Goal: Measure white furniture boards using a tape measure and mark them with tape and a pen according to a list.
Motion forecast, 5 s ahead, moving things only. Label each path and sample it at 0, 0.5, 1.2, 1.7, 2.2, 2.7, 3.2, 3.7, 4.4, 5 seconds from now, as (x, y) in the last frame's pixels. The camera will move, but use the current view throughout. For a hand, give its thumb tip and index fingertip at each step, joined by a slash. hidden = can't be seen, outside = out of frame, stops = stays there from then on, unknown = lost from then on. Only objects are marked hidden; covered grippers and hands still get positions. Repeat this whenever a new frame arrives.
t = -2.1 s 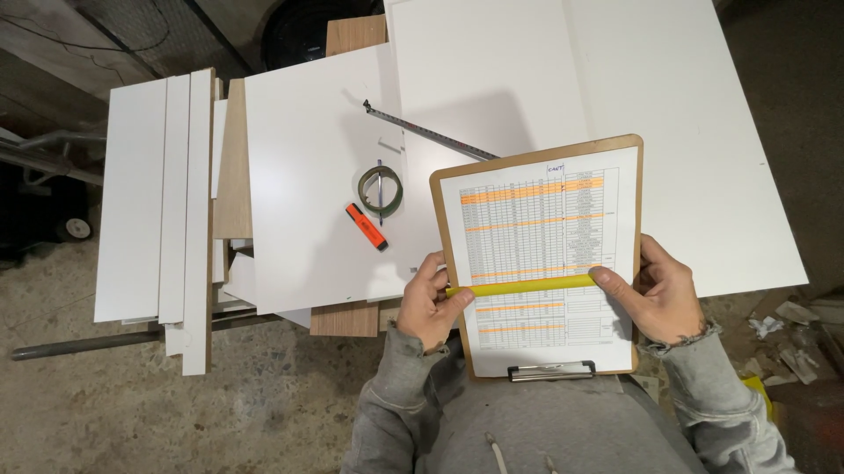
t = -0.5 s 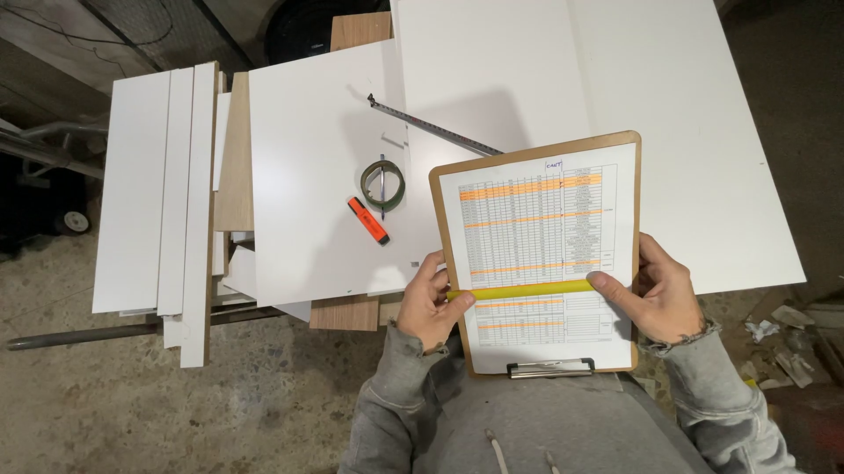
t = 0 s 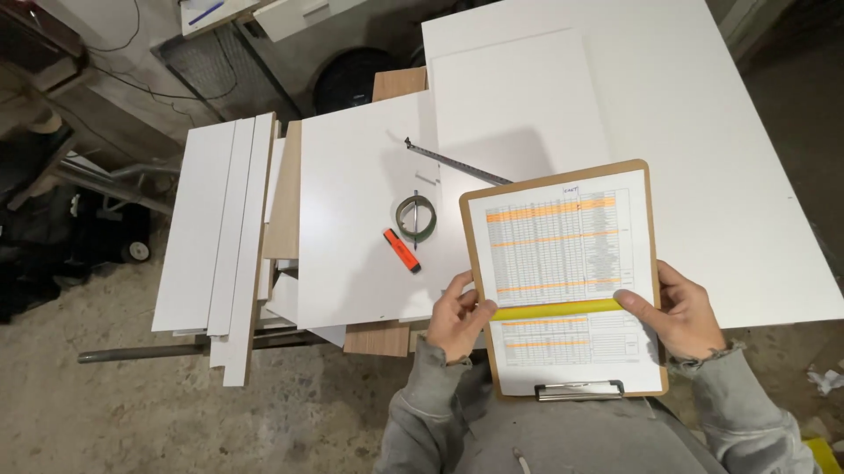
wooden clipboard with printed list: (566, 279) (710, 216) (499, 300) (494, 235) (569, 112) (564, 119) (555, 104) stops
yellow strip: (555, 309) (690, 236) (484, 312) (481, 248) (553, 125) (550, 125) (541, 107) stops
blue tape measure: (468, 169) (468, 169) (468, 169) (468, 169) (468, 169) (468, 169) (468, 169) (468, 169) (676, 293) (681, 284)
left hand: (495, 305)/(483, 269) (138, 422)/(150, 348) (448, 316)/(449, 302) (439, 250)/(440, 242) (483, 149)/(478, 149) (527, 312)/(507, 319) (643, 381)/(581, 379) (612, 349)/(560, 352) (438, 290)/(425, 278) (438, 290)/(432, 285)
right hand: (623, 299)/(628, 265) (768, 260)/(767, 233) (553, 303)/(550, 277) (612, 254)/(594, 241) (615, 167)/(616, 140) (609, 165)/(627, 153) (610, 300)/(585, 322) (590, 289)/(607, 304) (659, 325)/(642, 294) (669, 313)/(647, 279)

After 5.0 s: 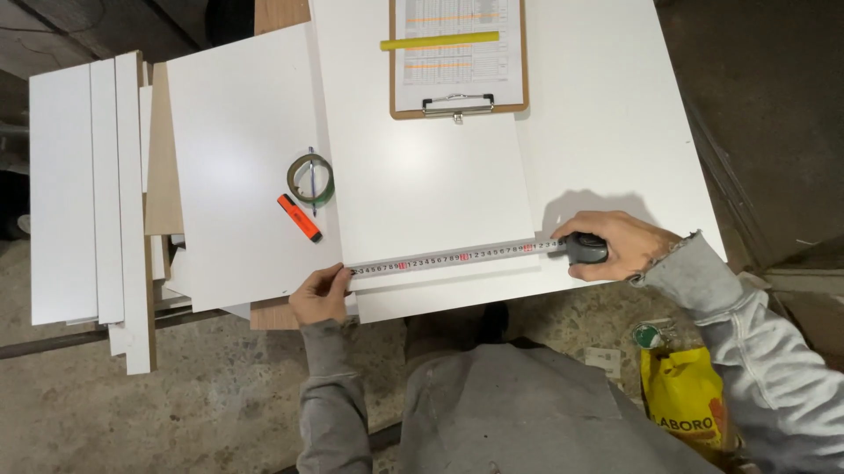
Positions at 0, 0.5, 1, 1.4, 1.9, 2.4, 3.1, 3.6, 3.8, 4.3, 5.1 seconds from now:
wooden clipboard with printed list: (458, 34) (458, 34) (458, 34) (458, 34) (458, 34) (458, 34) (458, 34) (458, 34) (458, 34) (455, 28) (444, 150)
yellow strip: (439, 41) (439, 41) (439, 41) (439, 41) (439, 41) (439, 41) (439, 41) (439, 41) (439, 41) (439, 41) (426, 155)
blue tape measure: (585, 248) (581, 242) (580, 244) (580, 249) (585, 255) (589, 242) (564, 231) (665, 209) (662, 183) (634, 162) (634, 162)
left hand: (344, 270)/(339, 264) (343, 266)/(341, 263) (342, 269)/(340, 264) (343, 271)/(343, 268) (350, 277)/(350, 278) (359, 270)/(359, 273) (355, 262)/(351, 257) (372, 242)/(352, 231) (370, 233)/(352, 234) (452, 117)/(445, 86) (469, 235)/(457, 233)
right hand: (575, 277)/(556, 242) (572, 274)/(555, 239) (570, 275)/(556, 238) (571, 278)/(551, 239) (573, 285)/(556, 247) (586, 276)/(564, 242) (577, 278)/(560, 245) (651, 218)/(671, 201) (641, 184)/(687, 179) (518, 123)/(547, 87) (401, 276)/(413, 247)

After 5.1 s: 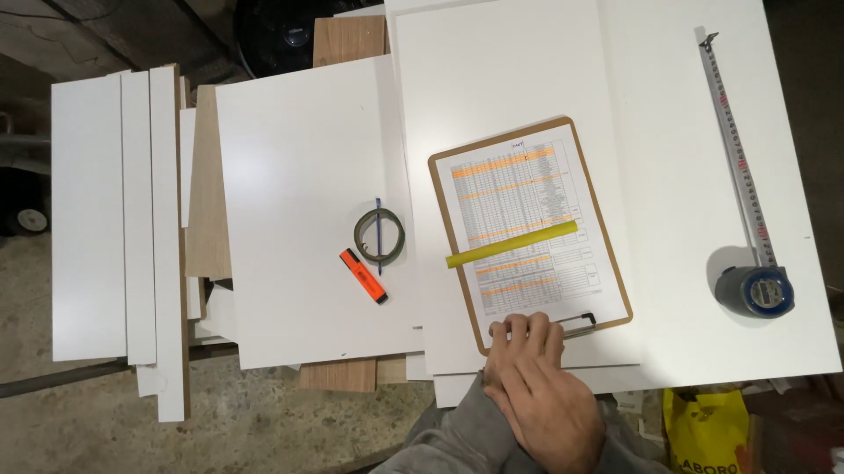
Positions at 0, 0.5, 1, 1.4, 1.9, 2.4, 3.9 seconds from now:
yellow strip: (512, 244) (511, 245) (511, 245) (517, 247) (518, 257) (519, 277) (516, 256)
left hand: (556, 340)/(542, 336) (542, 343)/(537, 336) (542, 347)/(536, 333) (542, 351)/(539, 336) (508, 315)/(491, 279) (499, 332)/(476, 282) (503, 306)/(477, 261)
right hand: (489, 396)/(501, 361) (496, 401)/(524, 361) (493, 407)/(524, 375) (489, 409)/(514, 374) (570, 291)/(587, 251) (566, 305)/(578, 272) (564, 288)/(572, 258)

